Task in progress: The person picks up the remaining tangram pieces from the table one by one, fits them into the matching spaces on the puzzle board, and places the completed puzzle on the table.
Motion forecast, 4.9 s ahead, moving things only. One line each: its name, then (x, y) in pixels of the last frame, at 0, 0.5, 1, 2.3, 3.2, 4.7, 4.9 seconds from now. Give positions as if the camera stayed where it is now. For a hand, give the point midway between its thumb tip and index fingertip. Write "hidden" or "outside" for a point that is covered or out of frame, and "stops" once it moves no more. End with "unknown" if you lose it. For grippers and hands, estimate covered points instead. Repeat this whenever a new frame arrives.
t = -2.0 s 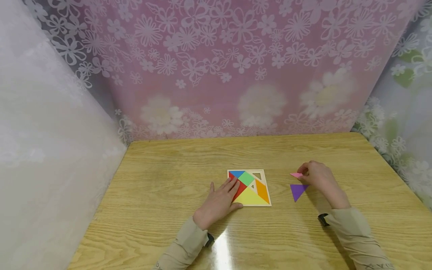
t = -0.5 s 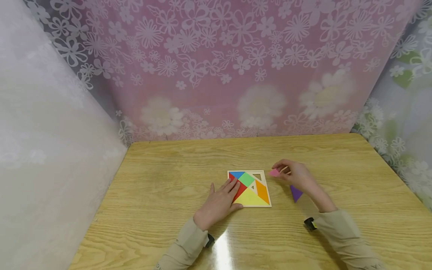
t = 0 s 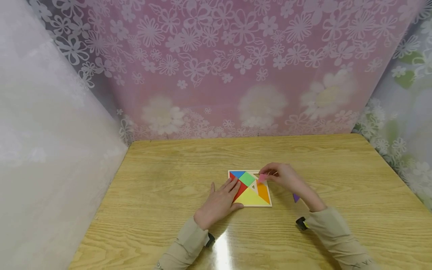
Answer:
small pink triangle piece: (263, 178) (257, 186) stops
purple triangle piece: (296, 197) (296, 197) (296, 197) (296, 197) (298, 192) (290, 182) (286, 179)
right hand: (266, 175) (260, 181) (256, 179) (272, 171) (299, 190) (294, 178) (290, 177)

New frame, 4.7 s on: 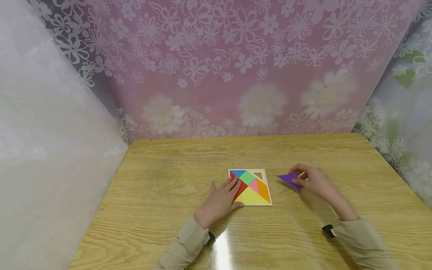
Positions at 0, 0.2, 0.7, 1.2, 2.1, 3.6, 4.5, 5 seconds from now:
purple triangle piece: (290, 181) (286, 178) (277, 175) (266, 170) (260, 170) (258, 174) stops
right hand: (294, 177) (290, 176) (280, 172) (270, 168) (264, 169) (263, 171) (268, 188) unknown

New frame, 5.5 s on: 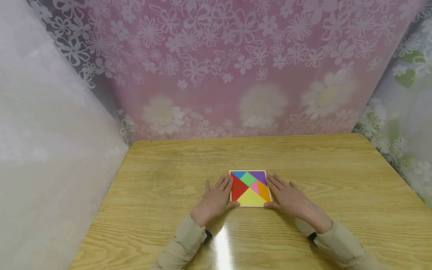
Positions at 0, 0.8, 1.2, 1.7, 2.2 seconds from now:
small pink triangle piece: (255, 187) (259, 191) (260, 194) stops
purple triangle piece: (260, 176) (264, 180) (264, 183) stops
wooden tangram puzzle board: (250, 188) (254, 193) (254, 196) stops

